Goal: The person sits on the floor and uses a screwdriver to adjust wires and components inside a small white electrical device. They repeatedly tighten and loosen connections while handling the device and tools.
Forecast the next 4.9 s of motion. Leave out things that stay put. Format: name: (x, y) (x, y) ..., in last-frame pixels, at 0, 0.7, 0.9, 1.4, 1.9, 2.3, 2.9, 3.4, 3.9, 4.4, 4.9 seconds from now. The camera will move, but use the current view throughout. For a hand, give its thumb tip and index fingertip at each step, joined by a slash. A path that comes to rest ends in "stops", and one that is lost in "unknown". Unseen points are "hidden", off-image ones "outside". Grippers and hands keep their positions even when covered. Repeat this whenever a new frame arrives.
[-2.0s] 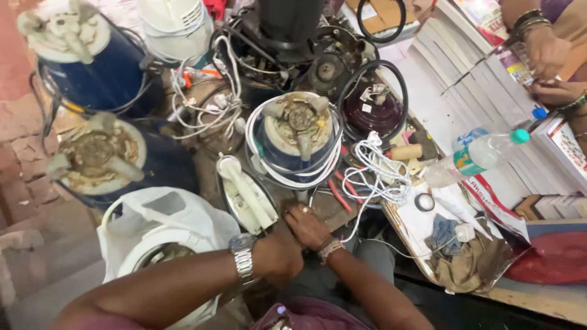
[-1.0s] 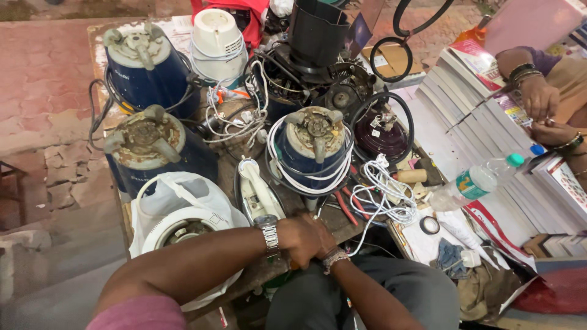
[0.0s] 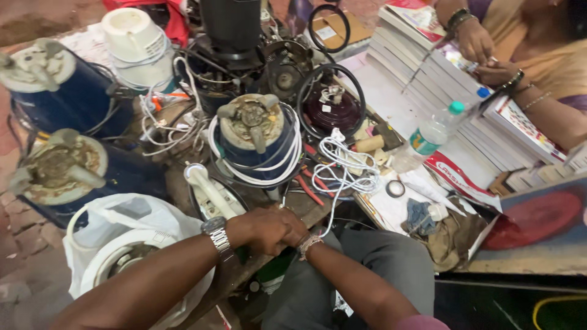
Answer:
white electric clothes iron: (213, 196) (213, 196) (213, 196) (213, 196) (206, 193) (210, 196) (227, 215) (232, 203) (233, 201) (238, 205) (242, 200)
large orange-handled screwdriver: hidden hidden hidden (315, 193) (350, 185) (361, 189) (288, 253) (285, 247) (349, 210) (366, 224) (376, 220)
left hand: (275, 250)/(280, 236) (284, 264)/(287, 251) (283, 243)/(287, 234) (266, 218)/(270, 201) (237, 237)/(235, 225) (252, 230)/(238, 205) (265, 208)/(234, 204) (247, 181)/(228, 186) (242, 178)/(225, 185) (256, 183)/(229, 188) (247, 180)/(227, 188)
right hand: (255, 232)/(254, 214) (273, 201)/(273, 199) (288, 201)/(279, 199) (319, 200)/(321, 183) (361, 190)/(385, 165) (371, 194)/(399, 175) (261, 258)/(251, 246) (263, 251)/(259, 246) (317, 213)/(325, 207) (329, 232)/(334, 228) (346, 227)/(344, 220)

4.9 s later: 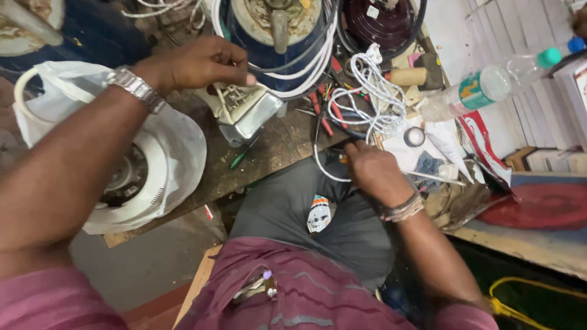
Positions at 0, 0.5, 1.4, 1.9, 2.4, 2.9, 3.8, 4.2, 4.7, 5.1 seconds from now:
white electric clothes iron: (243, 107) (241, 102) (246, 108) (245, 106) (243, 110) (242, 111) (243, 110) (245, 112) (245, 119) (242, 122)
large orange-handled screwdriver: (385, 168) (271, 138) (254, 150) stops
white braided power cord: (369, 99) (361, 97) (379, 90) (375, 90) (364, 93) (361, 98) (362, 100) (365, 96) (357, 92) (346, 90)
left hand: (254, 82)/(229, 86) (262, 72)/(234, 80) (259, 75)/(235, 85) (264, 71)/(238, 79) (268, 79)/(246, 89) (266, 90)/(253, 93) (256, 86)/(251, 90) (254, 86)/(247, 92) (256, 98)/(251, 99) (257, 103)/(256, 103)
right hand: (349, 165)/(350, 156) (268, 176)/(256, 170) (350, 102)/(356, 87) (319, 80)/(321, 76) (276, 94)/(280, 87) (276, 91)/(277, 84) (276, 98)/(275, 80) (293, 111)/(296, 96) (280, 107)/(285, 100) (281, 110)/(288, 104)

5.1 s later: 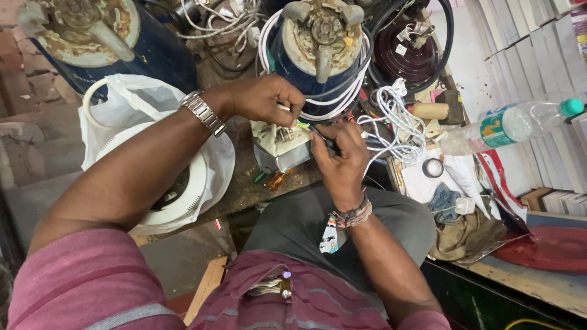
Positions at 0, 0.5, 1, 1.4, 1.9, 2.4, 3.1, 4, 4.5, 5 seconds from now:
right hand: (313, 134)/(321, 129) (327, 161)/(336, 148) (292, 170)/(293, 166) (286, 149)/(283, 135) (289, 150)/(288, 137) (293, 162)/(302, 129) (280, 170)/(297, 125) (283, 151)/(284, 129) (282, 168)/(294, 124) (302, 186)/(305, 174)

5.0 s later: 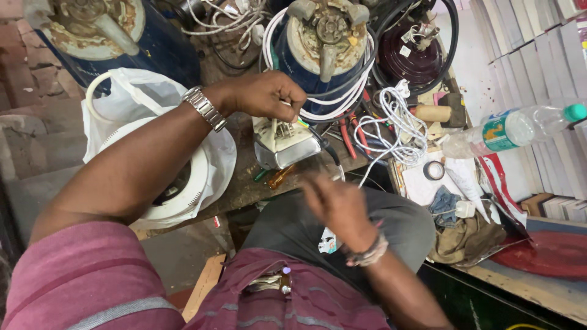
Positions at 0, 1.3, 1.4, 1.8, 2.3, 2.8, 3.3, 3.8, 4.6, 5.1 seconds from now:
small green screwdriver: (261, 174) (335, 135) (329, 132) (322, 131) stops
right hand: (303, 185)/(306, 174) (331, 138)/(348, 124) (327, 136)/(342, 124) (316, 133)/(330, 130) (316, 135)/(332, 132) (316, 136)/(332, 132) (316, 136)/(332, 132) (318, 138)/(333, 134) (313, 134)/(331, 137) (314, 135)/(331, 136)

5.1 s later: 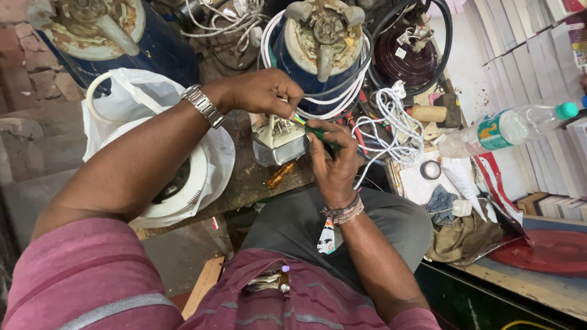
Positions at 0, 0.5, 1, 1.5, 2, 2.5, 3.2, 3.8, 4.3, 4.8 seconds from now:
small green screwdriver: (317, 132) (318, 134) (317, 135) (267, 172) stops
white braided power cord: (393, 128) (393, 129) (391, 128) (400, 126) (401, 129) (397, 131) (393, 133) (400, 128) (422, 132) (422, 132)
left hand: (289, 117)/(282, 118) (290, 120)/(281, 118) (291, 119)/(280, 118) (290, 119)/(282, 117) (288, 116)/(280, 116) (289, 118)/(281, 117) (290, 118)/(281, 117) (287, 118)/(283, 117) (289, 117)/(307, 112) (287, 119)/(316, 107)
right hand: (312, 134)/(328, 135) (312, 134)/(329, 135) (310, 135)/(328, 134) (286, 209)/(271, 195) (276, 185)/(270, 178) (289, 149)/(289, 139) (294, 155)/(295, 148) (291, 190)/(287, 184) (331, 102)/(332, 94) (355, 60)/(357, 53)

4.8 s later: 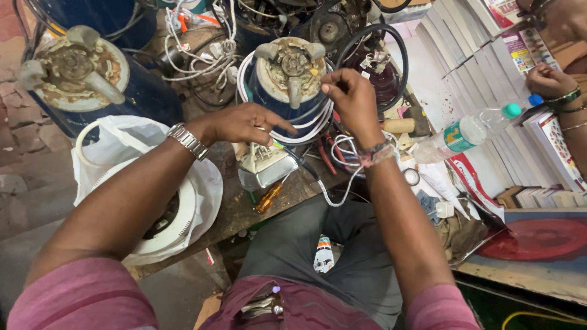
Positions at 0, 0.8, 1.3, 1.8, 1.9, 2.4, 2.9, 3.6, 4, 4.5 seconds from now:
large orange-handled screwdriver: (278, 187) (278, 187) (278, 187) (278, 187) (274, 194) (285, 204) (434, 175) (378, 142) (375, 142) (373, 142)
left hand: (268, 146)/(293, 132) (268, 146)/(289, 137) (268, 146)/(289, 136) (267, 145)/(287, 135) (268, 146)/(287, 137) (266, 143)/(286, 135) (266, 143)/(292, 128) (266, 144)/(298, 109) (268, 144)/(298, 112) (269, 143)/(299, 106)
right hand: (323, 87)/(324, 81) (306, 98)/(304, 87) (308, 97)/(307, 86) (289, 215)/(283, 205) (283, 214)/(272, 198) (284, 210)/(278, 200) (438, 190)/(482, 203) (382, 159)/(417, 165) (379, 156)/(414, 164) (377, 156)/(411, 164)

